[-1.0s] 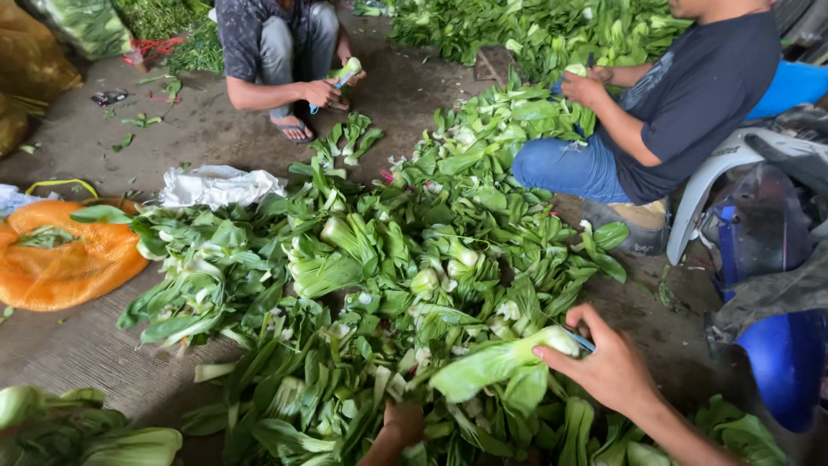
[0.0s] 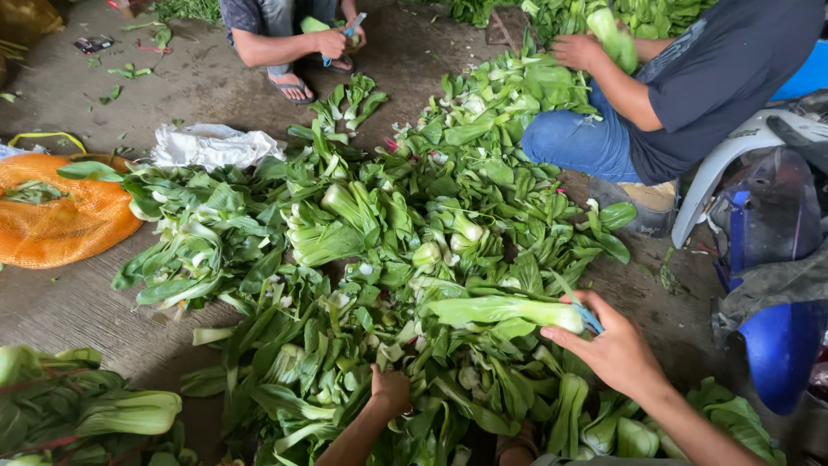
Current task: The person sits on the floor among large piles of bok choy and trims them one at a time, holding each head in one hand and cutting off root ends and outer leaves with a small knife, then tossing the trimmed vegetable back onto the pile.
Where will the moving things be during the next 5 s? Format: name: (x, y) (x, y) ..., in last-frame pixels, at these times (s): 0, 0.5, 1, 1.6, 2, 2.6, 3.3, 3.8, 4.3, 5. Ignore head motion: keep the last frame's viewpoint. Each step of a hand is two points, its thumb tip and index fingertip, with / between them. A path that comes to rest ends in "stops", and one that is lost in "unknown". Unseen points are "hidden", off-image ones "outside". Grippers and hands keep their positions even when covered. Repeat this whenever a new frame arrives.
blue utility knife: (583, 312) (595, 302) (491, 359) (536, 296) (557, 290) (564, 292) (542, 296) (462, 401) (466, 407) (462, 316)
slender bok choy head: (505, 312) (505, 301) (455, 393) (493, 330) (506, 320) (515, 308) (482, 315) (455, 435) (467, 438) (447, 365)
left hand: (409, 410)/(400, 389) (405, 369)/(393, 340) (363, 358)/(341, 327) (292, 352)/(275, 352) (297, 347)/(289, 354) (396, 395)/(401, 368) (401, 427)/(397, 369) (392, 405)/(397, 372) (391, 394)/(401, 361) (326, 331)/(328, 313)
right hand: (549, 332)/(564, 303) (560, 316)/(565, 295) (474, 381)/(472, 344) (519, 327)/(523, 294) (531, 319)/(543, 291) (533, 312)/(558, 284) (513, 317)/(521, 290) (462, 436)/(458, 411) (478, 446)/(468, 421) (458, 352)/(445, 321)

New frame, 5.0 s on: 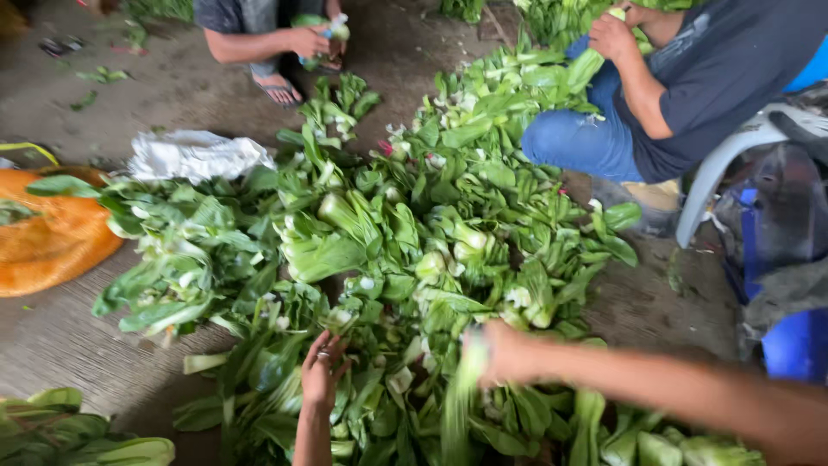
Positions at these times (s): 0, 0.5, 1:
blue utility knife: (475, 334) (577, 267) (729, 390)
left hand: (327, 348)/(328, 329) (381, 344)/(378, 324) (493, 381)/(495, 370)
right hand: (473, 374)/(457, 340) (548, 291)/(560, 248) (737, 396)/(748, 343)

